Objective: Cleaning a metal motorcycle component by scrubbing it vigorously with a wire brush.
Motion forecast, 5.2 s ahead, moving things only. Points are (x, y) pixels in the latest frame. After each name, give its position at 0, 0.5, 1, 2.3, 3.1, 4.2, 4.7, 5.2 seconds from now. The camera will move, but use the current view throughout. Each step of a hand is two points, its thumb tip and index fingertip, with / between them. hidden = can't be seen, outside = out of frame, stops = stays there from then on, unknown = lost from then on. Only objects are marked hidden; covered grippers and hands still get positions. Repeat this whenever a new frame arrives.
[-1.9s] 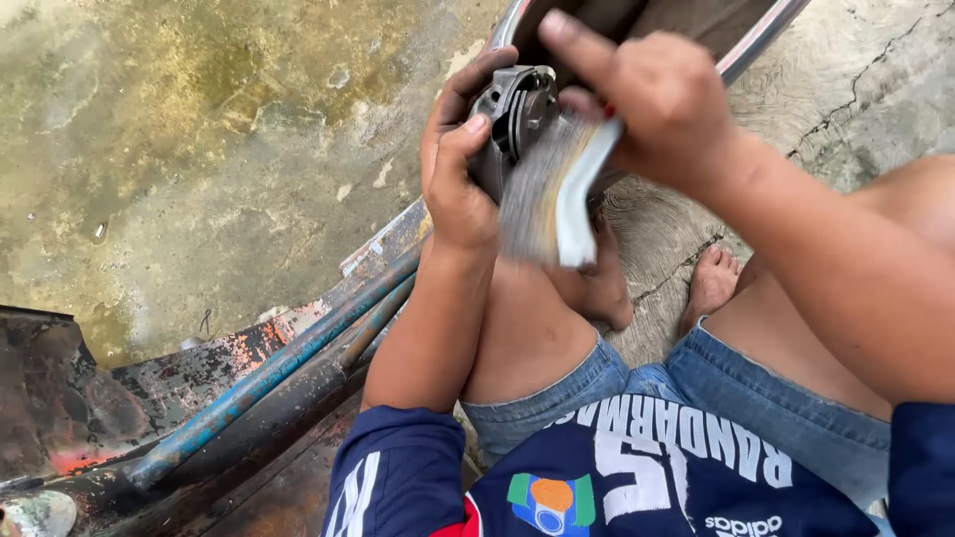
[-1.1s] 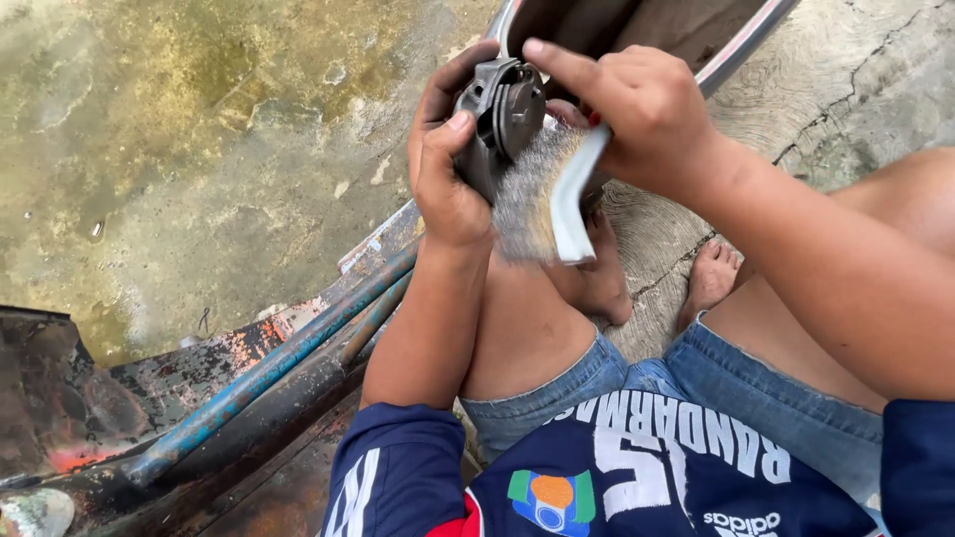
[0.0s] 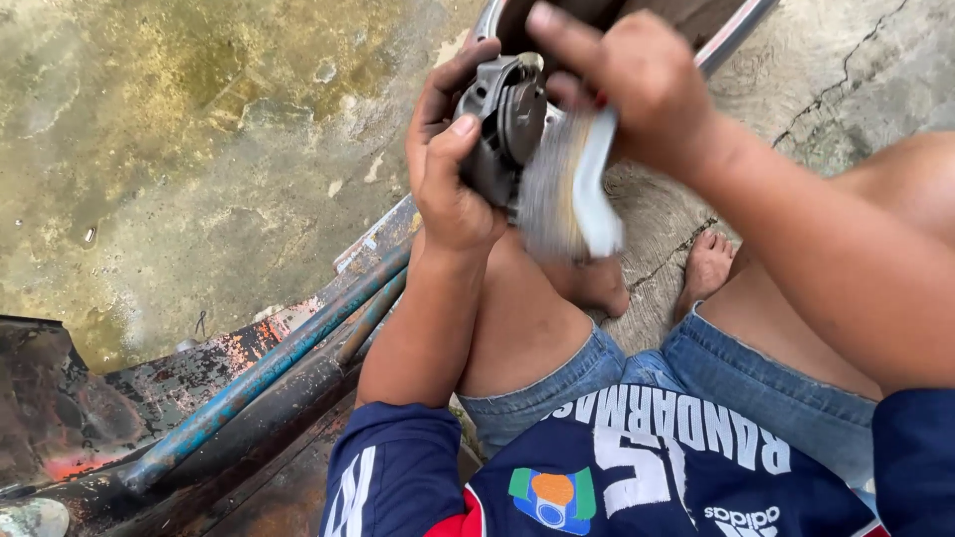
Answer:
round dark metal motorcycle component: (500, 128) (489, 133) (495, 129) (506, 134) (504, 139) (499, 149) (507, 153) (512, 147)
wire brush with red handle: (582, 164) (565, 143) (568, 150) (573, 157) (581, 187) (605, 106) (604, 124) (603, 130)
left hand: (467, 125)/(486, 53) (452, 126)/(459, 58) (462, 123)/(474, 50) (475, 119)/(491, 59) (464, 119)/(494, 65) (481, 122)/(487, 59) (489, 123)/(494, 59) (497, 120)/(499, 58)
right hand: (556, 82)/(545, 22) (547, 95)/(545, 30) (551, 93)/(544, 22) (559, 91)/(553, 21) (556, 104)/(542, 39) (574, 64)/outside (569, 71)/(563, 18) (558, 75)/(559, 11)

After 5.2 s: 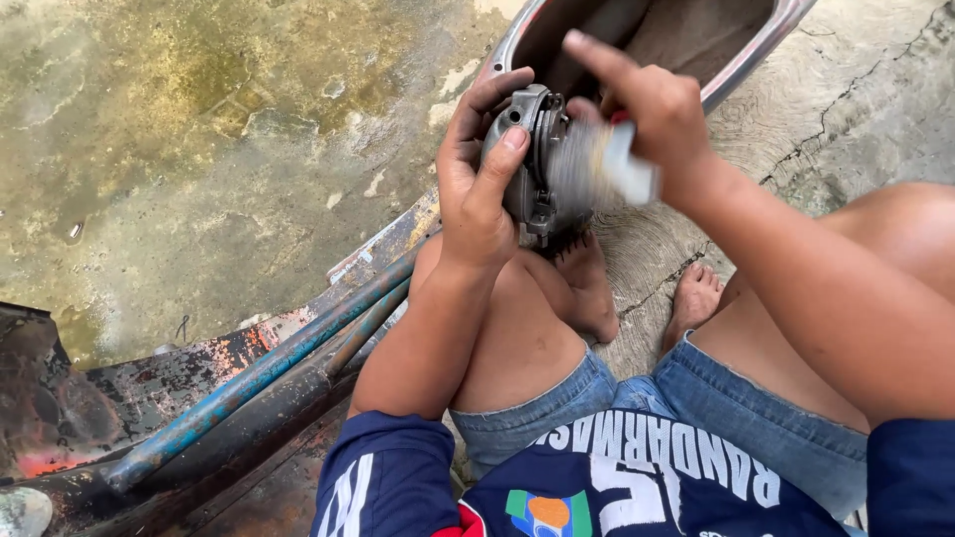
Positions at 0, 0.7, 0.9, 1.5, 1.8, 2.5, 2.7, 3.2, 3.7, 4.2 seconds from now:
round dark metal motorcycle component: (530, 161) (527, 158) (530, 163) (524, 154) (523, 153) (523, 160) (521, 160) (519, 148) (509, 147) (504, 150)
wire brush with red handle: (609, 155) (593, 182) (605, 144) (587, 176) (588, 188) (600, 138) (594, 161) (581, 183) (568, 168) (572, 146)
left hand: (519, 135)/(523, 79) (514, 130)/(519, 80) (514, 130)/(521, 80) (510, 126)/(515, 78) (503, 133)/(512, 81) (507, 129)/(511, 77) (505, 135)/(510, 78) (498, 129)/(506, 75) (485, 123)/(490, 69) (477, 124)/(484, 73)
right hand: (570, 102)/(576, 43) (575, 120)/(571, 69) (634, 130)/(593, 44) (571, 119)/(574, 56) (565, 132)/(565, 74) (599, 99)/(590, 58) (575, 112)/(572, 76) (571, 122)/(565, 89) (592, 141)/(562, 86) (615, 149)/(572, 84)

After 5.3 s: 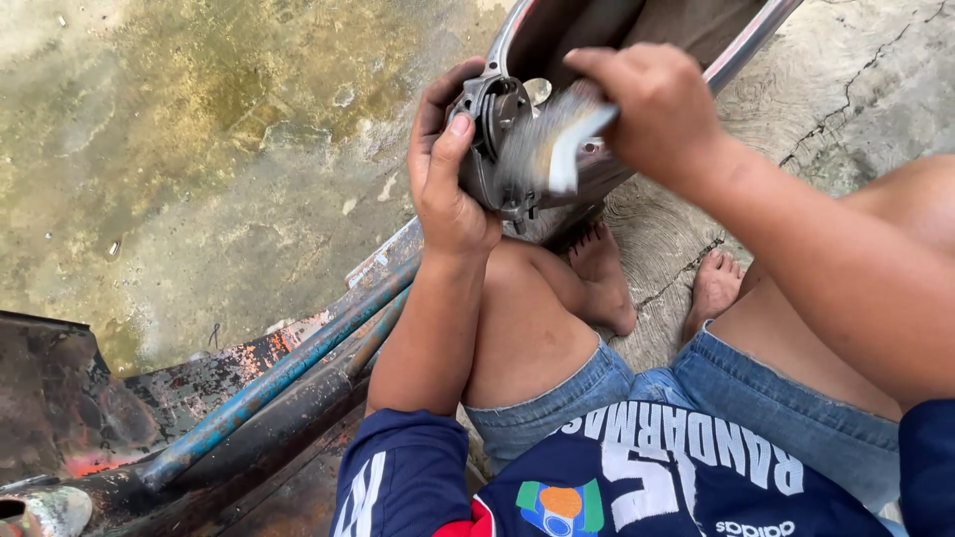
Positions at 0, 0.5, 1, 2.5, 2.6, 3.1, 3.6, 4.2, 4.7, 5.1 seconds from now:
round dark metal motorcycle component: (492, 146) (510, 155) (514, 158) (511, 146) (512, 152) (511, 156) (510, 157) (514, 152) stops
wire brush with red handle: (567, 137) (590, 123) (593, 137) (572, 175) (591, 107) (589, 112) (582, 136) (581, 128) (590, 139) (586, 182)
left hand: (465, 123)/(471, 71) (500, 128)/(496, 76) (489, 127)/(499, 76) (485, 127)/(498, 75) (487, 122)/(493, 75) (485, 122)/(493, 74) (487, 131)/(489, 76) (486, 119)/(497, 73) (500, 127)/(506, 75) (502, 131)/(511, 76)
right hand: (612, 95)/(574, 58) (625, 92)/(583, 60) (580, 81)/(574, 71) (566, 77)/(571, 65) (632, 106)/(600, 45) (634, 103)/(590, 67) (582, 90)/(572, 81) (580, 76)/(580, 67) (581, 69)/(580, 57) (567, 103)/(563, 91)

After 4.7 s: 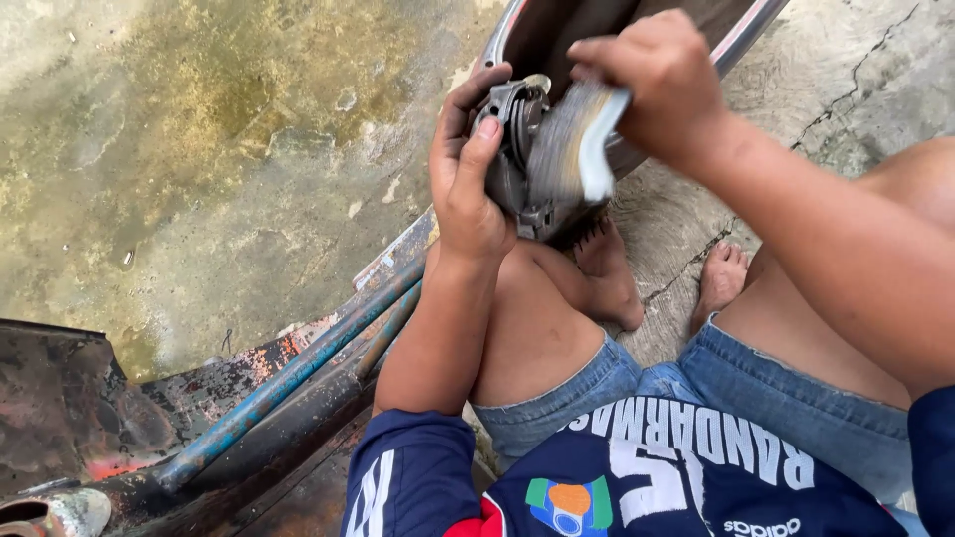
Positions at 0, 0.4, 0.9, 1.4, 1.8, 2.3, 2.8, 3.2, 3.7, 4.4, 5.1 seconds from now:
wire brush with red handle: (586, 134) (583, 177) (585, 178) (558, 163) (583, 133) (584, 166) (573, 186) (600, 137) (575, 174) (578, 148) (599, 130)
left hand: (493, 125)/(498, 73) (495, 129)/(503, 74) (495, 135)/(503, 80) (473, 127)/(483, 74) (485, 126)/(490, 73) (488, 134)/(500, 79) (487, 132)/(501, 79) (499, 134)/(509, 80) (490, 132)/(497, 78) (503, 126)/(499, 76) (512, 125)/(508, 77)
right hand: (575, 64)/(575, 53) (561, 99)/(558, 87) (554, 102)/(561, 93) (588, 111)/(561, 96) (581, 81)/(581, 77) (573, 80)/(563, 71) (564, 98)/(559, 87) (598, 62)/(593, 53) (562, 96)/(560, 88) (573, 74)/(574, 65) (589, 69)/(588, 66)

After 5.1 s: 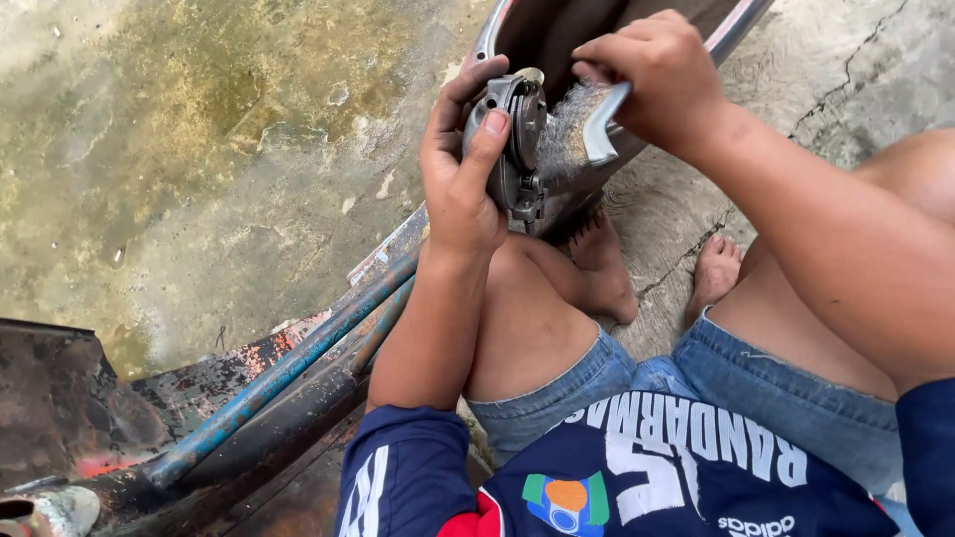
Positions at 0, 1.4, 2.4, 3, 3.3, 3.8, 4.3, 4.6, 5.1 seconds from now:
round dark metal motorcycle component: (512, 148) (490, 138) stops
wire brush with red handle: (591, 122) (567, 159) (567, 182) (565, 211) (576, 186) (571, 174) (572, 184) (569, 164) (554, 171)
left hand: (501, 118)/(497, 69) (473, 110)/(475, 64) (456, 109)/(469, 63) (459, 119)/(458, 66) (470, 118)/(466, 64) (460, 118)/(461, 65) (467, 122)/(468, 63) stops
right hand: (579, 61)/(579, 58) (561, 109)/(545, 94) (554, 115)/(551, 107) (540, 124)/(536, 116) (559, 116)/(552, 108) (558, 106)/(550, 103) (553, 121)/(545, 112) (563, 103)/(555, 102) (549, 101)/(550, 92)

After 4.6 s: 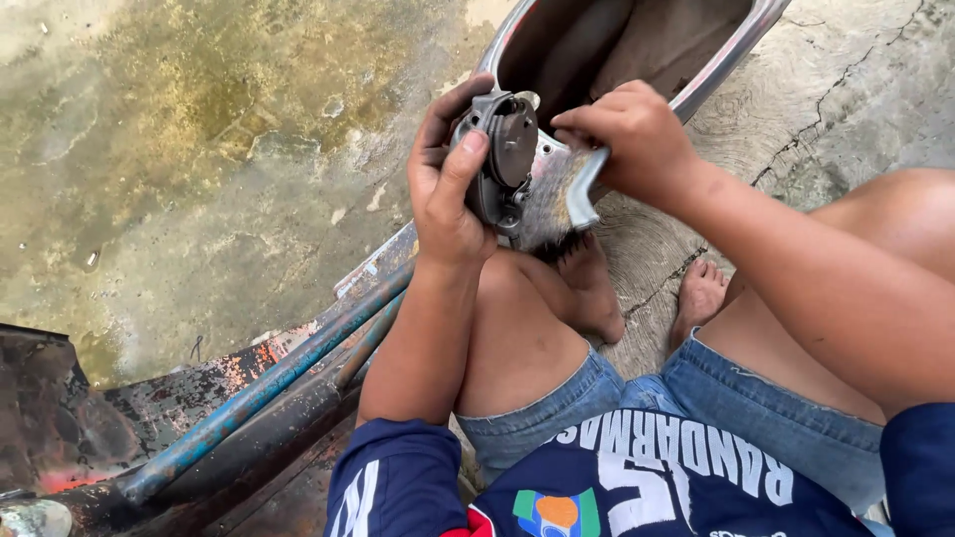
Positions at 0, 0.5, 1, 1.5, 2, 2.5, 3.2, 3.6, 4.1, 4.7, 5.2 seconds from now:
round dark metal motorcycle component: (501, 160) (500, 158) (502, 164) (501, 166) (504, 167) (500, 156) (505, 158) (516, 159) (522, 163) stops
wire brush with red handle: (569, 185) (555, 191) (567, 139) (572, 132) (578, 134) (567, 164) (569, 181) (574, 200) (588, 188) (599, 164) (613, 141)
left hand: (478, 139)/(481, 87) (478, 138)/(486, 87) (479, 133)/(486, 84) (482, 132)/(485, 84) (486, 136)/(488, 85) (485, 131)/(481, 85) (475, 134)/(491, 86) (501, 146)/(508, 93) (517, 147)/(519, 96) (510, 146)/(513, 96) (508, 149)/(508, 97)
right hand: (564, 127)/(557, 125) (552, 124)/(553, 116) (616, 107)/(577, 83) (591, 86)/(591, 79) (589, 90)/(589, 83) (577, 103)/(578, 94) (575, 106)/(581, 98) (576, 108)/(582, 94) (584, 86)/(589, 77) (608, 65)/(614, 61) (633, 47)/(638, 49)

